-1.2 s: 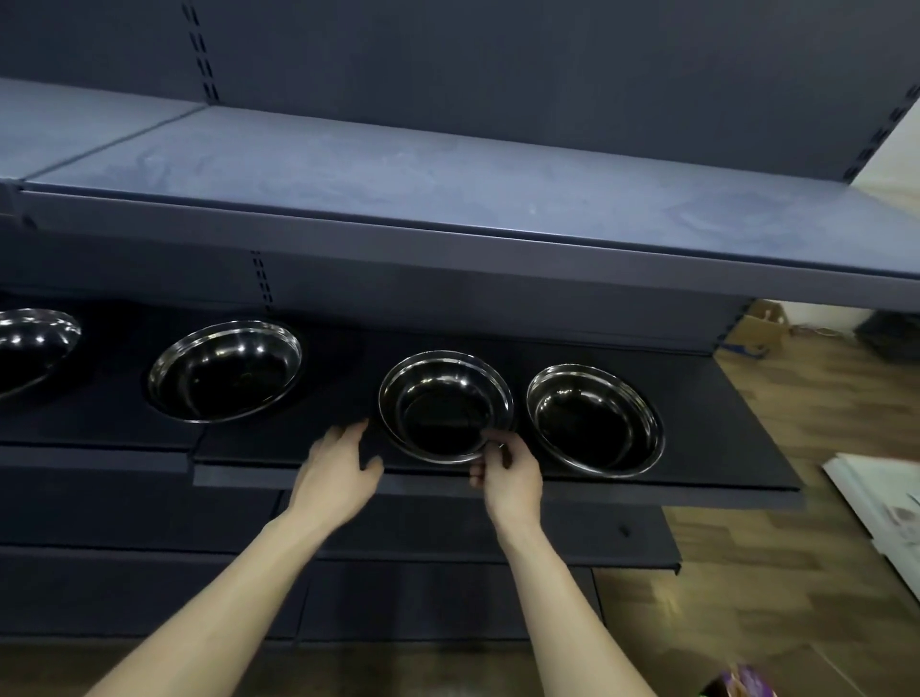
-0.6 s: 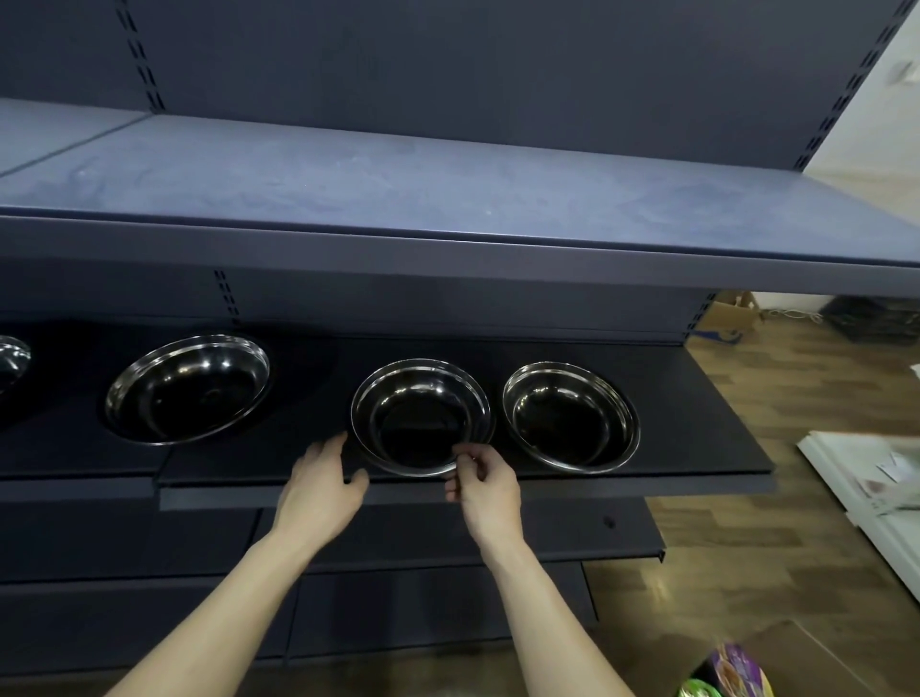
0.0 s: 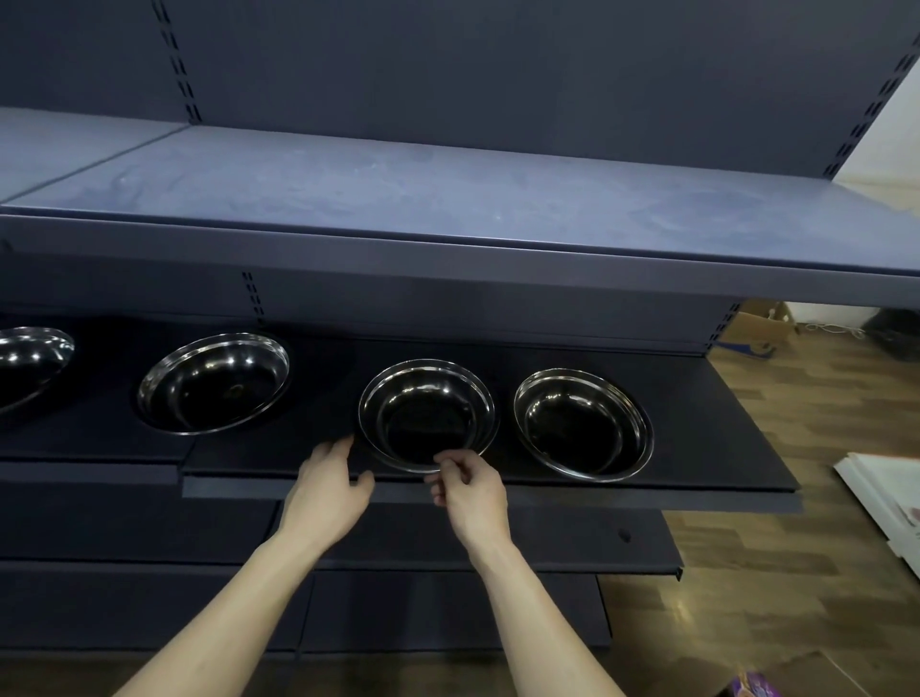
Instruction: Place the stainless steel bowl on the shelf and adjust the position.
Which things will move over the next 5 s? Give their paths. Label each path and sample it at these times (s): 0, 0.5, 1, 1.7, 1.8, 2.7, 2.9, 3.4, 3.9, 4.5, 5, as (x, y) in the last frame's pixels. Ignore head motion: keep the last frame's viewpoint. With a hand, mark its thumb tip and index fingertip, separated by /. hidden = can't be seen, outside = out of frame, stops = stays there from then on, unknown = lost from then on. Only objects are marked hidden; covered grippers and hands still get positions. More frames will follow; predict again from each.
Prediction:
stainless steel bowl: (427, 415) (407, 419) (416, 416) stops
stainless steel bowl: (213, 382) (213, 382) (213, 382) (213, 382) (213, 382) (236, 413) (236, 418) (247, 414) (258, 412) (275, 403) (275, 403)
left hand: (368, 468)/(349, 428) (361, 471)/(350, 429) (366, 487)/(355, 426) (228, 486)/(210, 438) (190, 484)/(170, 437) (149, 456)/(142, 409) (125, 480)/(116, 423) (112, 487)/(119, 430) (125, 475)/(150, 425) (84, 510)/(94, 450) outside
right hand: (450, 463)/(434, 459) (424, 467)/(409, 460) (437, 463)/(425, 448) (258, 467)/(280, 438) (224, 468)/(256, 427) (217, 474)/(246, 446) (200, 492)/(254, 441) (184, 501)/(235, 453) (191, 491)/(239, 449) (161, 493)/(219, 443) (20, 487)/(70, 439)

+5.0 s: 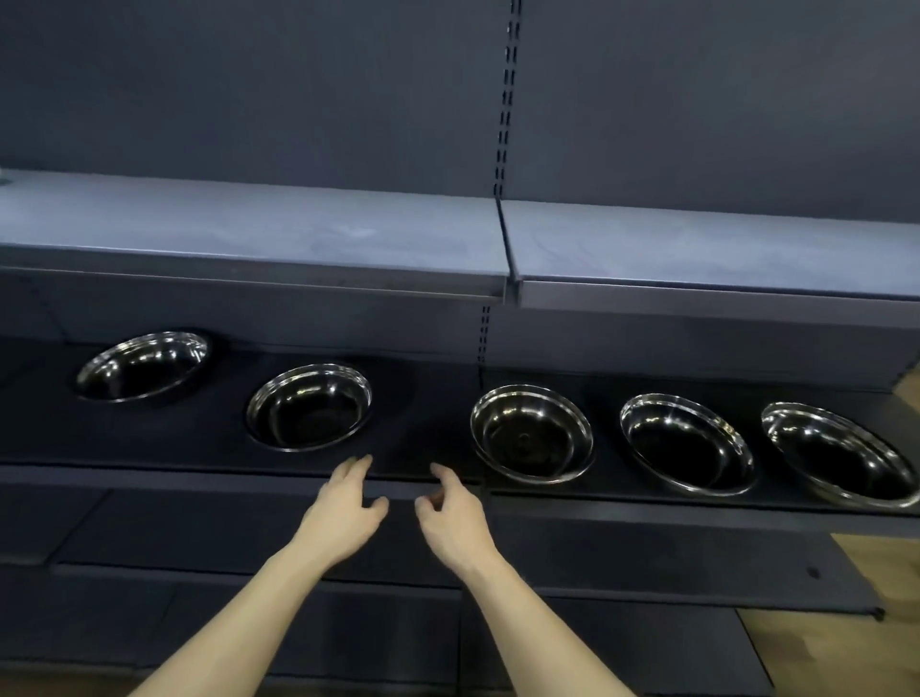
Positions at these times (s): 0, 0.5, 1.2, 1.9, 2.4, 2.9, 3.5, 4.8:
stainless steel bowl: (309, 407) (310, 407) (359, 424) (377, 425) stops
stainless steel bowl: (142, 365) (142, 365) (142, 365) (142, 365) (142, 365) (142, 365) (142, 365) (237, 420)
left hand: (386, 495)/(367, 448) (249, 464)/(242, 443) (297, 470)/(296, 438) (308, 486)/(300, 448) (260, 470)/(255, 429) (104, 426)/(106, 386) (55, 423)/(50, 385) (134, 462)/(150, 426)
right hand: (422, 495)/(433, 457) (310, 431)/(330, 414) (360, 456)/(372, 455) (379, 459)/(388, 456) (319, 441)/(338, 423) (173, 426)/(201, 393) (119, 403)/(149, 379) (175, 459)/(202, 446)

